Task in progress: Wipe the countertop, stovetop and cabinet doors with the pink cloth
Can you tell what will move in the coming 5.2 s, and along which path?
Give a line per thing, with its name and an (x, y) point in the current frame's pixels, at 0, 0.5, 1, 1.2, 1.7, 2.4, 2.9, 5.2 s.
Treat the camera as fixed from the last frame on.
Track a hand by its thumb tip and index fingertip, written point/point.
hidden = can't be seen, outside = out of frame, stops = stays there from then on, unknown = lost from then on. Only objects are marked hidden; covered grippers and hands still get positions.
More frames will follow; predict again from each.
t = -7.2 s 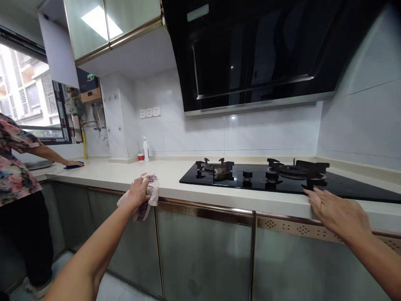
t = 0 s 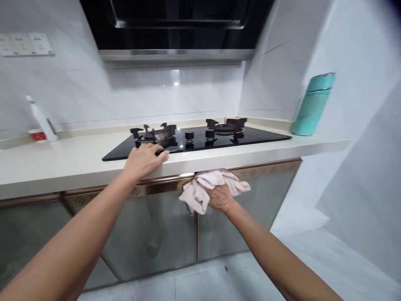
pink cloth with purple pattern: (208, 187) (192, 200) (174, 214) (166, 220) (179, 229) (138, 202) (197, 193) hidden
left hand: (167, 153)/(164, 152) (169, 152)/(165, 151) (167, 153)/(164, 153) (166, 154)/(163, 153) (177, 206)/(174, 192) (155, 205)/(140, 195) (204, 200)/(209, 189) unknown

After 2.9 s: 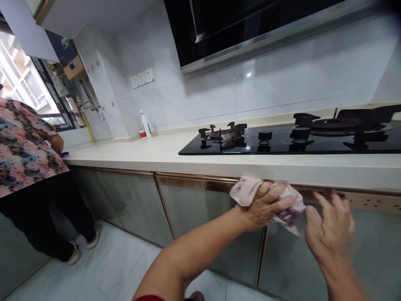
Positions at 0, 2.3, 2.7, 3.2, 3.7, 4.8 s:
pink cloth with purple pattern: (268, 201) hidden hidden hidden outside outside

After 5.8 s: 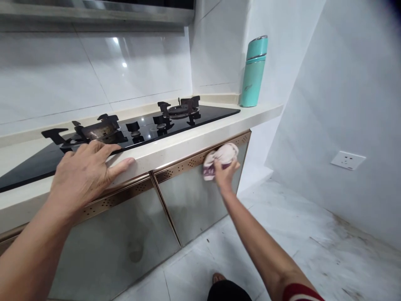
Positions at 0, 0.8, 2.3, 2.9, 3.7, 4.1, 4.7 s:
pink cloth with purple pattern: (220, 160) (223, 177) hidden (149, 213) (165, 216) (159, 279) (105, 245)
right hand: (216, 163)/(229, 159) (220, 176)/(230, 173) unknown

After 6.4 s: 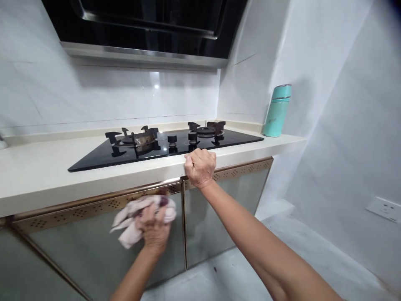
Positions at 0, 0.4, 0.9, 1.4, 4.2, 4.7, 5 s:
pink cloth with purple pattern: (143, 216) (162, 226) (133, 225) (164, 225) (84, 289) (43, 252) (103, 237)
left hand: (175, 214)/(174, 206) (175, 233)/(183, 227) (145, 232)/(155, 221) (173, 235)/(180, 228) (97, 283)/(78, 285) (56, 246)/(29, 254) unknown
right hand: (187, 156)/(187, 162) (187, 158)/(186, 163) (188, 159)/(187, 163) (190, 161)/(188, 162) (197, 162)/(195, 162) stops

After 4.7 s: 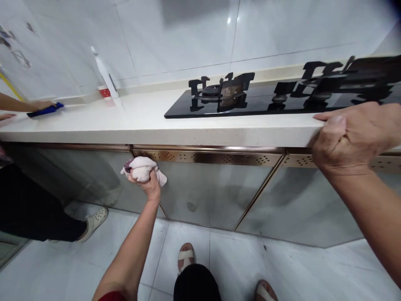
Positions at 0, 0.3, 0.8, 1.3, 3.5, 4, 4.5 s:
pink cloth with purple pattern: (143, 170) (179, 175) (259, 186) (273, 194) outside (359, 97) outside
right hand: (330, 119)/(314, 122) (329, 116)/(315, 120) (319, 116)/(304, 121) (322, 166)/(316, 146) (390, 92)/(400, 86) (385, 87)/(359, 88) outside

